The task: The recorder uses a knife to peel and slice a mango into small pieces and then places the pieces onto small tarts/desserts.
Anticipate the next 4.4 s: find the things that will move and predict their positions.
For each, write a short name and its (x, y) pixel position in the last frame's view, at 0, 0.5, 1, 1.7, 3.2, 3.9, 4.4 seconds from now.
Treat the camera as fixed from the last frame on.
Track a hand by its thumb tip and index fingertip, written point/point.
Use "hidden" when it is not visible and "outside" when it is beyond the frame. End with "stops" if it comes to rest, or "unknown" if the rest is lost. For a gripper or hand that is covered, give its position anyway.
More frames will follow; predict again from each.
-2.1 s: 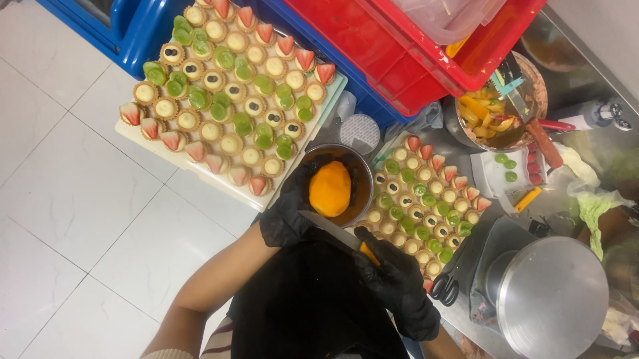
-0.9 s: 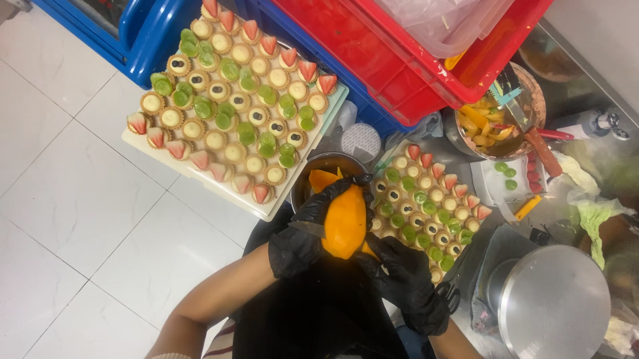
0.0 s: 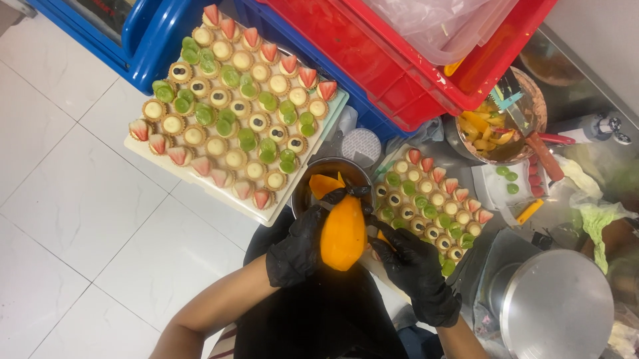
knife with orange handle: (371, 231) (372, 223) (371, 212) (381, 217) (346, 235) (350, 237) (356, 232)
peeled mango: (342, 232) (343, 230) (343, 230) (333, 214) (342, 201) (344, 206) (341, 207)
left hand: (328, 188)/(355, 185) (322, 193)/(351, 191) (354, 232)/(357, 201) (345, 196)/(345, 181) (337, 177)/(345, 170) (349, 216)/(347, 184) (338, 181)/(342, 170)
right hand: (374, 248)/(379, 226) (373, 238)/(377, 216) (382, 236)/(392, 209) (362, 218)/(365, 213) (359, 251)/(367, 224) (363, 250)/(367, 223) (369, 249)/(375, 220)

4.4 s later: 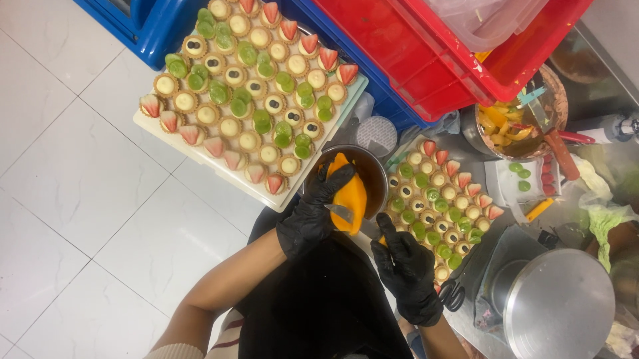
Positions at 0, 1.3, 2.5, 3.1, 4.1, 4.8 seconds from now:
knife with orange handle: (362, 226) (357, 224) (371, 189) (375, 220) (361, 239) (358, 234)
peeled mango: (347, 199) (344, 209) (349, 215) (327, 190) (346, 187) (351, 214)
left hand: (347, 173)/(351, 162) (350, 191)/(355, 180) (345, 175)/(352, 171) (330, 157)/(344, 163) (342, 161)/(350, 157) (351, 197)/(360, 184)
right hand: (374, 244)/(383, 215) (374, 243)/(376, 216) (380, 210)/(382, 190) (374, 227)/(362, 227) (368, 255)/(381, 230) (367, 249)/(378, 222)

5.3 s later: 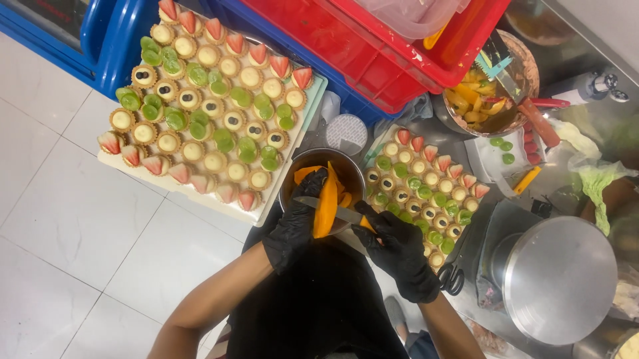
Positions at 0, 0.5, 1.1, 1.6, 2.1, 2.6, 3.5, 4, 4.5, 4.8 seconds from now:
knife with orange handle: (344, 213) (344, 199) (433, 202) (469, 254) (422, 203) (388, 217) (358, 219) (350, 204) (348, 199) (355, 195)
peeled mango: (326, 202) (335, 206) (358, 199) (467, 82) stops
long mango slice: hidden hidden hidden hidden (316, 175) (331, 184) (334, 187) (339, 197) (335, 199) (324, 197)
left hand: (318, 178)/(328, 172) (321, 182)/(331, 177) (361, 182)/(364, 177) (415, 144)/(408, 142) (328, 193)/(329, 174) (337, 187)/(330, 173) (320, 160)/(329, 155) (327, 166)/(336, 164) (321, 173)/(333, 167) (315, 170)/(323, 162)
right hand: (356, 227)/(359, 202) (354, 218)/(353, 192) (425, 215)/(416, 204) (491, 247)/(469, 230) (424, 219)/(403, 212) (394, 234)/(375, 226) (369, 249)/(364, 226) (364, 228)/(362, 209) (356, 218)/(354, 203) (366, 214)/(354, 214)

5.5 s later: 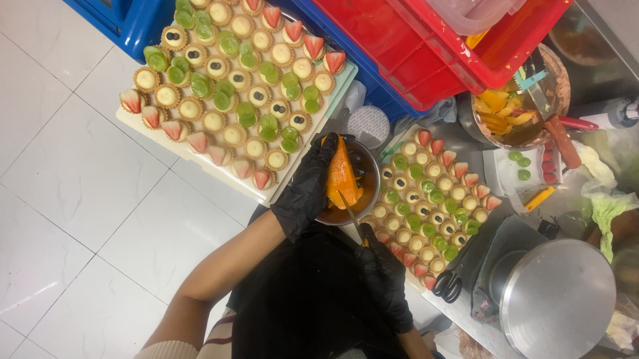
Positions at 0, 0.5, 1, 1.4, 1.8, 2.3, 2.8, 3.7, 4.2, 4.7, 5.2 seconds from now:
knife with orange handle: (354, 221) (351, 217) (342, 188) (349, 195) (356, 215) (363, 240) (369, 237) (360, 211) (359, 210) (403, 216) (387, 169)
long mango slice: (341, 177) (345, 195) (342, 201) (338, 196) (333, 187) (353, 183) (356, 175) (366, 198) (360, 194) (357, 189) (361, 188)
left hand: (331, 140)/(346, 141) (338, 150)/(350, 151) (327, 168)/(342, 160) (329, 162)/(344, 161) (328, 163)/(338, 161) (349, 167)/(355, 159) (354, 153)/(366, 140) (353, 175)/(376, 179) (344, 178)/(360, 172) (348, 187)/(351, 173) (343, 185)/(348, 171)
right hand: (363, 253)/(365, 230) (361, 240)/(365, 222) (357, 230)/(358, 212) (358, 226)/(354, 224) (362, 247)/(354, 254) (366, 258)/(360, 239) (372, 260)/(366, 251) (370, 234)/(368, 226) (368, 232)/(364, 225) (388, 227)/(394, 207) (376, 208)/(375, 196)

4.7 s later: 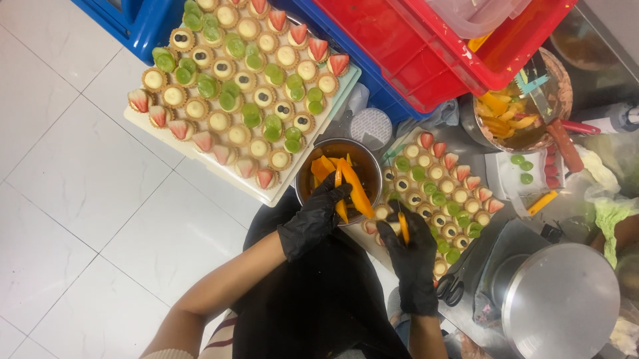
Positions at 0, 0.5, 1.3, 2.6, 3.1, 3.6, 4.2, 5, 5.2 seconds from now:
knife with orange handle: (400, 214) (385, 168) (388, 191) (162, 80) (163, 62) (184, 66) (184, 58) (156, 84) (161, 86)
long mango slice: (355, 188) (359, 187) (356, 210) (163, 86) (110, 69) (113, 76) (121, 76) (130, 70) (139, 77)
small mango piece: hidden hidden hidden (160, 76) (154, 54) hidden hidden (149, 50) (149, 50)
left hand: (346, 186)/(350, 172) (341, 184)/(346, 170) (356, 214)/(373, 205) (156, 90)/(180, 90) (113, 68)/(136, 65) (114, 75)/(138, 77) (119, 77)/(143, 78) (119, 72)/(150, 78) (130, 81)/(155, 83)
right hand: (385, 225)/(392, 205) (374, 207)/(373, 195) (384, 217)/(369, 201) (179, 98)/(179, 76) (168, 67)/(175, 64) (185, 67)/(192, 57) (190, 72)/(185, 43) (172, 97)/(163, 71) (171, 102)/(164, 73)

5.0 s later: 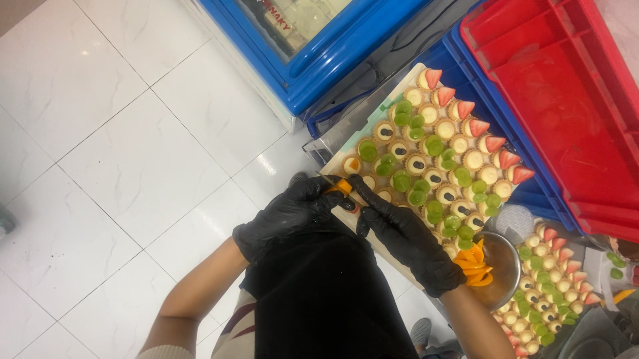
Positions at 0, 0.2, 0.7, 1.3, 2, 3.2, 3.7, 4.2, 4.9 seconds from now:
knife with orange handle: (347, 194) (349, 196) (368, 176) (353, 160) (372, 191) (322, 192) (353, 204) (383, 207) (358, 170)
long mango slice: (337, 187) (339, 191) (332, 209) (299, 188) (313, 203) (308, 181) (346, 206) (339, 237) (316, 202)
small mango piece: hidden hidden hidden hidden hidden (316, 176) (357, 204) (379, 213) hidden
left hand: (338, 196)/(348, 192) (341, 202)/(346, 193) (345, 196)/(356, 196) (308, 180)/(320, 166) (307, 203)/(321, 196) (307, 190)/(318, 173) (351, 214)/(355, 205) (360, 218)/(368, 217) (320, 203)/(335, 175)
right hand: (366, 216)/(355, 182) (361, 217)/(353, 182) (374, 196)/(368, 212) (354, 181)/(361, 169) (351, 192)/(350, 170) (341, 208)/(327, 171) (367, 232)/(357, 191) (381, 228)/(381, 211) (371, 186)/(372, 176)

